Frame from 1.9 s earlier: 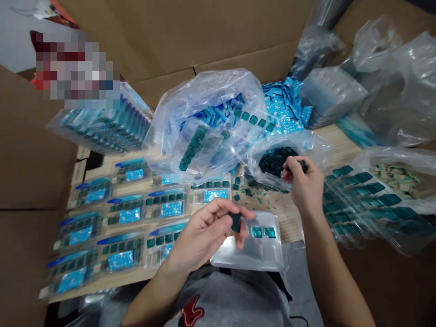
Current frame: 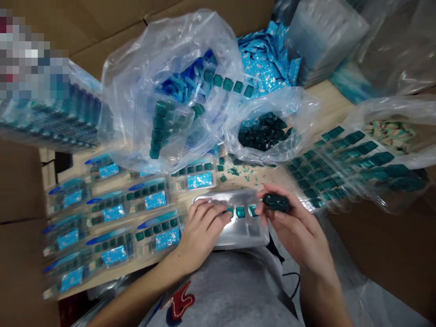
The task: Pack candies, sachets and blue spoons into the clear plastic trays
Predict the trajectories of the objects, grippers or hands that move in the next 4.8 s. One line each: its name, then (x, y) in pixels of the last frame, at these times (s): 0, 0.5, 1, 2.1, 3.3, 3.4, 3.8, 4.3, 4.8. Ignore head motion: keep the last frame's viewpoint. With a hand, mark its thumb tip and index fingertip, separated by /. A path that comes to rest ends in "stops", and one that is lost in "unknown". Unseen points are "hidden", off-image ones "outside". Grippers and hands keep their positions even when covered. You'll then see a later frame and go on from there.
green square candy: hidden hidden hidden (229, 217) (218, 249) (213, 258) (209, 238) (207, 212) hidden
handful of green candies: (277, 203) (254, 218) (246, 213) (253, 200) (235, 259) (223, 268) (222, 253) (221, 236) (220, 221)
left hand: (228, 219)/(233, 218) (241, 220)/(252, 214) (235, 220)/(243, 200) (224, 222)/(222, 233) (216, 256)/(221, 261) (207, 248)/(214, 267) (192, 244)/(198, 246) (176, 219)/(183, 220) (203, 227)/(207, 211)
right hand: (274, 208)/(269, 186) (245, 229)/(241, 190) (249, 215)/(237, 205) (262, 193)/(251, 188) (225, 267)/(211, 250) (221, 278)/(204, 256) (212, 247)/(202, 230) (203, 211)/(210, 214) (216, 228)/(206, 193)

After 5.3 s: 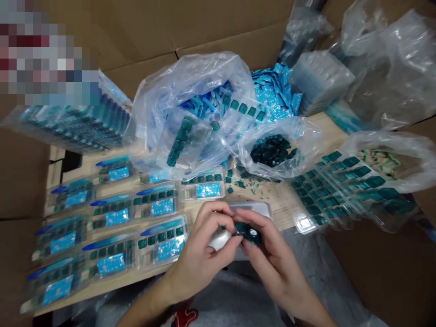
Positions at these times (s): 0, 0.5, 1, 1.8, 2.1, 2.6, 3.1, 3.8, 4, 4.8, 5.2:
green square candy: hidden (241, 220) (257, 215) (218, 215) (242, 230) (253, 231) (252, 238) (212, 226) stops
handful of green candies: (247, 233) (263, 228) (280, 226) (324, 221) (269, 238) (270, 235) (263, 250) hidden hidden (292, 219) (305, 229)
left hand: (232, 231)/(232, 235) (228, 220)/(230, 224) (243, 209)/(247, 208) (218, 215)/(218, 225) (238, 230)/(234, 233) (249, 242)/(253, 236) (243, 253)/(259, 257) (201, 184)/(210, 176) (201, 187)/(210, 181) (223, 259)/(222, 257) (223, 253)/(221, 262)
right hand: (242, 240)/(237, 211) (251, 230)/(249, 214) (264, 226)/(270, 212) (309, 208)/(317, 207) (244, 244)/(244, 220) (256, 231)/(247, 227) (258, 230)/(245, 231) (217, 227)/(210, 223) (219, 224)/(209, 225) (269, 208)/(264, 205) (286, 220)/(282, 216)

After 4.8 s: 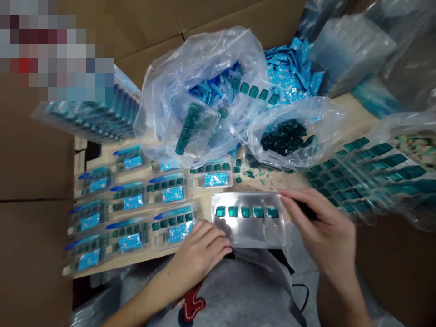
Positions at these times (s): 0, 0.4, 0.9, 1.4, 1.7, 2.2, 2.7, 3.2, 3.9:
green square candy: (246, 212) (246, 212) (246, 212) (246, 212) (246, 212) (246, 212) (246, 212) (248, 211) (237, 206)
green square candy: (233, 212) (233, 212) (233, 212) (233, 212) (233, 212) (233, 212) (233, 212) (232, 211) (224, 209)
green square candy: (221, 212) (221, 212) (221, 212) (221, 212) (221, 212) (221, 212) (221, 212) (218, 211) (209, 213)
handful of green candies: (307, 210) (321, 222) (326, 225) (312, 145) hidden hidden hidden hidden hidden
left hand: (231, 245)/(230, 244) (231, 240)/(229, 249) (230, 204)/(244, 191) (233, 241)/(226, 251) (228, 244)/(226, 253) (241, 250)/(236, 252) (238, 238)/(232, 249) (227, 251)/(231, 253) (195, 211)/(215, 203)
right hand: (280, 197)/(275, 193) (299, 212)/(295, 207) (304, 212)/(300, 207) (304, 152)/(307, 122) (295, 169)/(296, 146) (302, 212)/(298, 200) (298, 223)/(291, 210) (276, 237)/(273, 217) (315, 211)/(284, 203)

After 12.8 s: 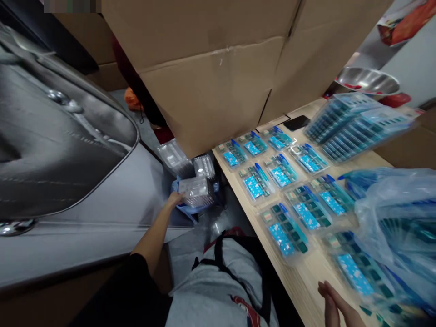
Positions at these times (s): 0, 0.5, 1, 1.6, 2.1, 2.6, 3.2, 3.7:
stack of empty clear trays: (194, 189) (196, 189) (190, 179) outside outside outside outside outside
left hand: (191, 189)/(189, 189) (191, 192)/(188, 192) (180, 184)/(180, 188) outside/(313, 319) outside/(308, 314) outside outside unknown

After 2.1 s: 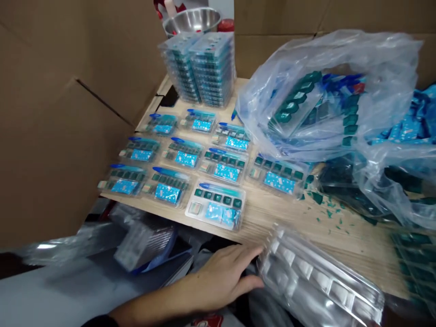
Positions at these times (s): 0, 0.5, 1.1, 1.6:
stack of empty clear trays: (320, 280) (308, 281) (315, 303) (318, 287)
left hand: (264, 290)/(266, 252) outside/(339, 324) (299, 308)/(292, 321) unknown

